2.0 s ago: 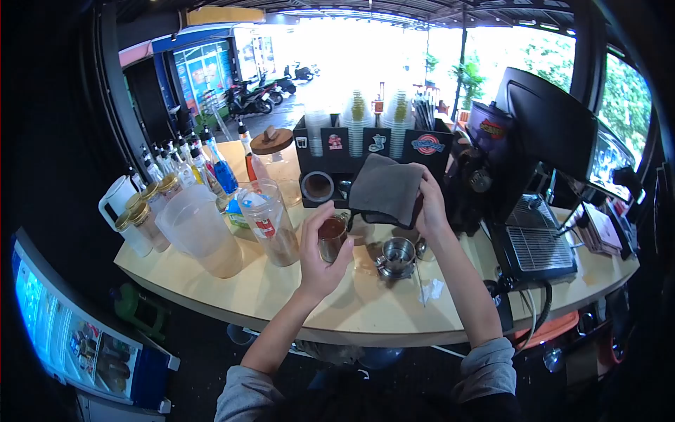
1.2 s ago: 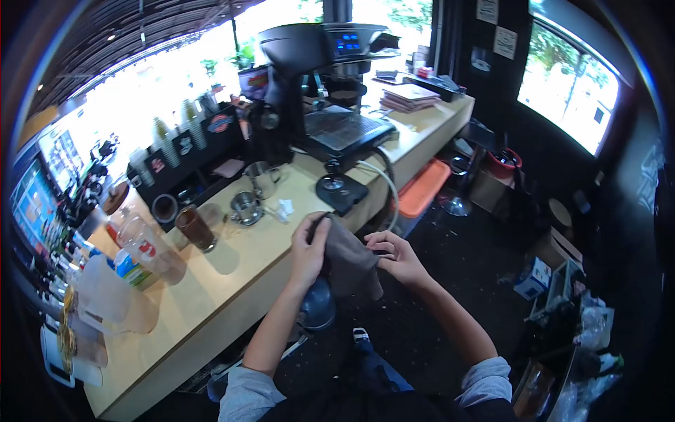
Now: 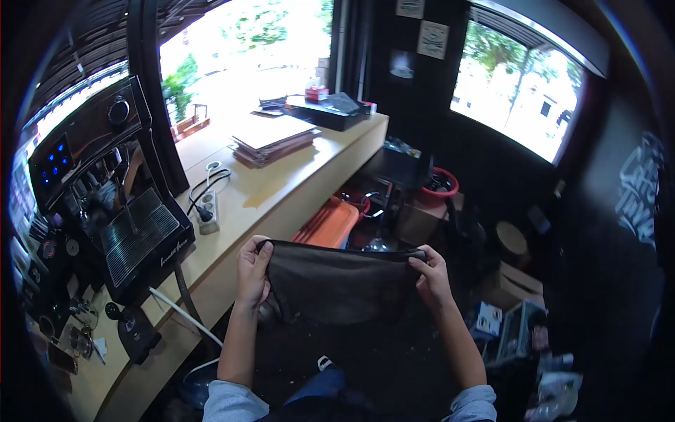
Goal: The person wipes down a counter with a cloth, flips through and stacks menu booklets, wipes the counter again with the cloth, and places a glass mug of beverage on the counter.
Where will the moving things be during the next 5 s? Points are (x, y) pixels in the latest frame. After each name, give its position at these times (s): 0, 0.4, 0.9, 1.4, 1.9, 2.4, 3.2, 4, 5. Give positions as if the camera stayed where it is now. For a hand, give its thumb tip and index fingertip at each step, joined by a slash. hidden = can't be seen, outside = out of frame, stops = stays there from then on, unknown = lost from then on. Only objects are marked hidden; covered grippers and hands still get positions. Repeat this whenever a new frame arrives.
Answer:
dark grey cloth: (340, 283) (295, 169) (280, 147) (278, 153) (279, 158) (256, 173) (238, 171) (251, 177) (253, 163)
white power strip: (208, 211) (208, 211) (208, 211) (208, 211) (208, 211) (208, 211) (203, 197) (205, 196) (206, 191)
left hand: (271, 243)/(274, 240) (231, 158)/(236, 157) (233, 183)/(230, 183) (239, 177)/(227, 173) (241, 189)/(230, 184) (222, 214)/(197, 215) (210, 193)/(192, 203) (212, 193)/(195, 197) (210, 187)/(189, 186)
right hand: (409, 258)/(413, 254) (346, 144)/(342, 143) (303, 141)/(298, 142) (286, 152)/(281, 145) (281, 170)/(270, 162) (240, 202)/(229, 191) (216, 206)/(202, 197) (255, 193)/(238, 190) (235, 197)/(220, 191)

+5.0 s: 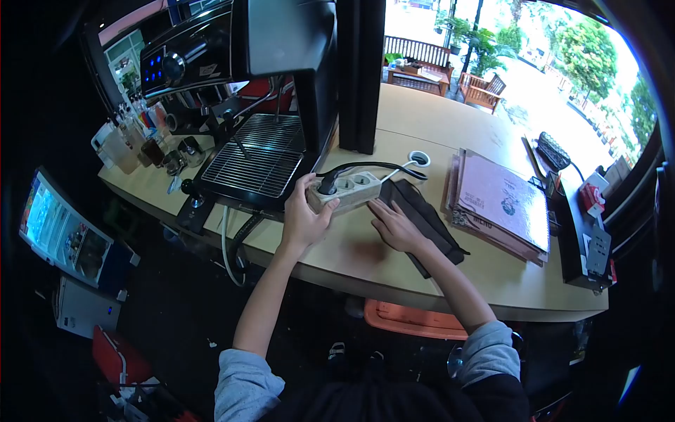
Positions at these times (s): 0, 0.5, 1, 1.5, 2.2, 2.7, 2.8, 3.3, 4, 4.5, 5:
dark grey cloth: (422, 224) (367, 238) (424, 234) (499, 281) (537, 289) (560, 283) (569, 287) (573, 276) stops
white power strip: (345, 191) (345, 190) (345, 202) (342, 210) stops
pink spiral menu booklet: (505, 203) (505, 203) (505, 203) (505, 203) (505, 203) (505, 203) (505, 203) (509, 197) (446, 182) (437, 186) (486, 228)
pink spiral menu booklet: hidden hidden hidden hidden hidden hidden hidden (511, 228) (527, 208) (510, 167) (538, 175)
stack of pink menu booklets: hidden hidden hidden hidden hidden hidden hidden hidden (528, 242) (501, 190) (513, 194)
left hand: (335, 200)/(315, 174) (336, 200)/(316, 172) (334, 216)/(316, 190) (327, 235)/(309, 212) (506, 284)/(510, 264) (523, 275)/(525, 257) (510, 249)/(507, 231) (496, 228)/(488, 233) (445, 216)/(440, 194) (419, 209)/(416, 193) (454, 210)/(464, 206)
right hand: (374, 227)/(372, 203) (317, 232)/(316, 211) (411, 220)/(422, 204) (492, 273)/(500, 256) (523, 285)/(528, 268) (550, 269)/(556, 258) (556, 266)/(562, 252) (539, 248)/(541, 232) (509, 240)/(511, 217) (499, 195)/(497, 173) (555, 196)/(543, 204)

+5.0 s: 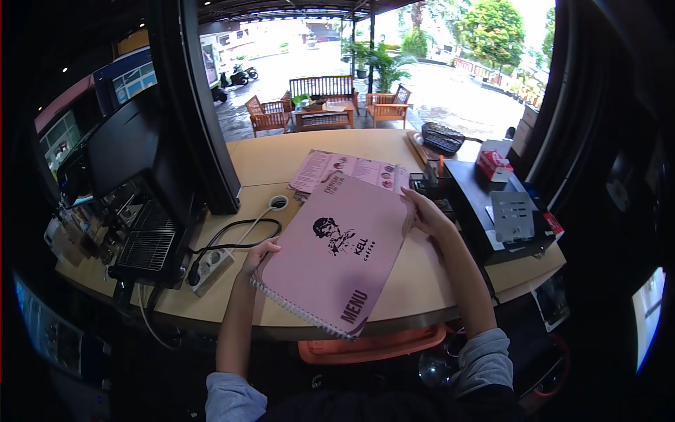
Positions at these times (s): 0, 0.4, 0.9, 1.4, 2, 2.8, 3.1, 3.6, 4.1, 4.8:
pink spiral menu booklet: (335, 249) (371, 251) (359, 269) (359, 275) stops
pink spiral menu booklet: (353, 172) (353, 172) (353, 172) (349, 176) (351, 175) (352, 176) (353, 165) (324, 162) (223, 191) (294, 257)
left hand: (275, 246)/(292, 238) (294, 236)/(313, 238) (313, 267)/(298, 253) (297, 181)/(285, 175) (293, 181)/(289, 183) (293, 185)/(287, 197) (315, 167)/(318, 166) (260, 188)/(268, 180) (170, 237)/(177, 225) (199, 255)/(189, 243)
right hand: (405, 187)/(394, 202) (444, 261)/(432, 256) (419, 289)/(429, 287) (377, 223)/(381, 200) (377, 231)/(382, 201) (378, 233)/(383, 200) unknown

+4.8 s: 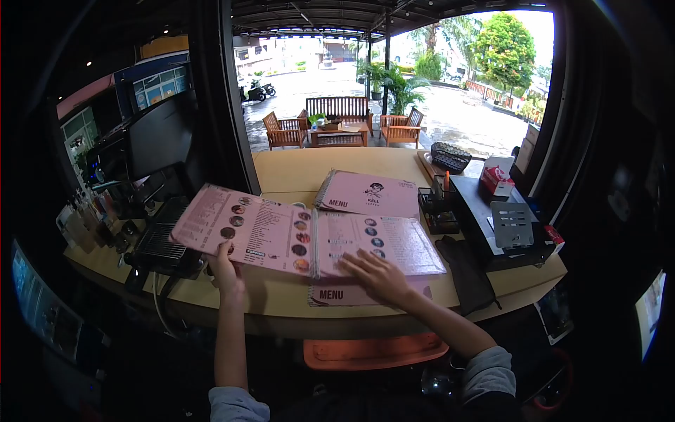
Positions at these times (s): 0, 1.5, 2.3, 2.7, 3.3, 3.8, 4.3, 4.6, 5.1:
pink spiral menu booklet: (314, 243) (374, 266) (375, 268) (375, 268) (375, 268) hidden hidden hidden hidden
pink spiral menu booklet: (372, 195) (372, 195) (378, 195) (380, 192) (381, 261) (369, 268) (370, 241) (358, 251) (362, 263)
left hand: (226, 240)/(217, 230) (329, 264)/(310, 246) (352, 209)/(319, 194) (349, 191)/(340, 191) (330, 272)/(318, 266) (327, 260)/(323, 266) (318, 244)/(309, 229) (303, 244)/(292, 229) (310, 243)/(302, 251)
right hand: (362, 276)/(342, 259) (384, 254)/(390, 237) (400, 240)/(417, 223) (406, 238)/(418, 223) (429, 264)/(430, 253) (412, 272)/(425, 261) (422, 237)/(430, 228) (411, 238)/(425, 223) (411, 249)/(417, 246)

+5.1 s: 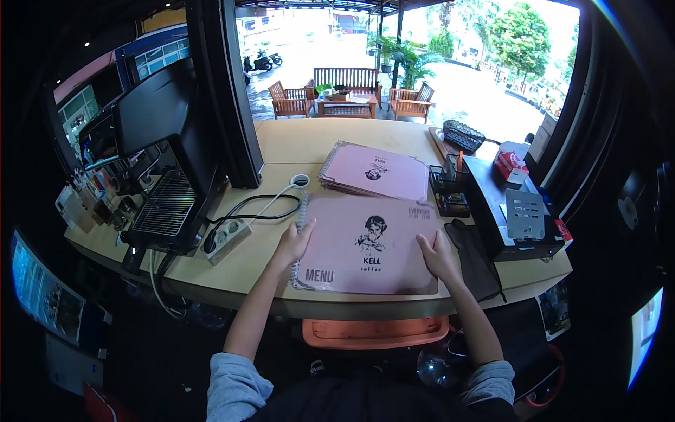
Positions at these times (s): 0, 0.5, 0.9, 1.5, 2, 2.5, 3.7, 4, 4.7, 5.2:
pink spiral menu booklet: (377, 170) (377, 170) (380, 167) (384, 149) (390, 178) (371, 250) (384, 250) (384, 250) hidden hidden
pink spiral menu booklet: hidden hidden hidden hidden hidden (379, 175) (374, 172) (382, 191) (367, 250) (368, 252)
left hand: (313, 220)/(305, 228) (324, 215)/(304, 215) (334, 170)/(323, 172) (319, 145)/(320, 147) (285, 169)/(289, 169) (321, 236)/(308, 236) (328, 174)/(317, 163) (324, 178)/(321, 180) (321, 237)/(299, 239) (328, 180)/(318, 173)
right hand: (422, 233)/(427, 230) (412, 244)/(426, 242) (412, 201)/(424, 200) (420, 194)/(430, 168) (450, 180)/(451, 181) (420, 236)/(427, 234) (440, 175)/(442, 169) (457, 181)/(466, 165) (412, 225)/(418, 212) (405, 194)/(412, 192)

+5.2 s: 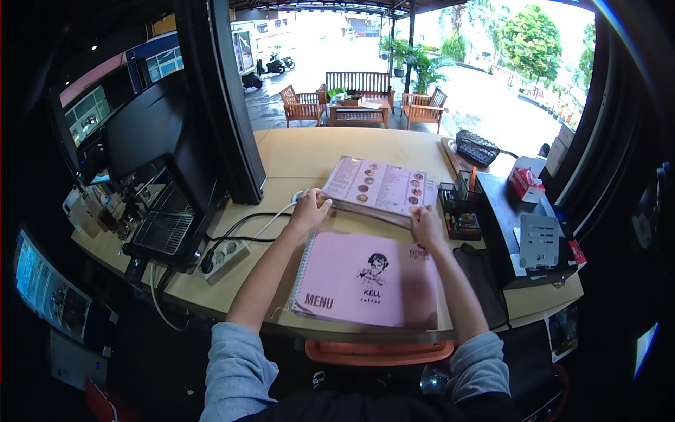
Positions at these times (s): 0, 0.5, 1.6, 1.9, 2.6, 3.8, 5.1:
pink spiral menu booklet: (378, 188) (385, 178) (388, 153) (331, 129) (306, 294) (370, 303) (333, 283)
left hand: (329, 201)/(320, 192) (330, 194)/(322, 194) (324, 153)/(333, 152) (245, 161)/(261, 154) (252, 218)/(246, 195) (311, 262)/(316, 269) (301, 257)/(292, 220)
right hand: (412, 217)/(420, 213) (413, 220)/(422, 209) (417, 208)/(434, 196) (419, 158)/(418, 142) (352, 293)/(350, 268) (431, 297)/(436, 286) (421, 249)/(444, 229)

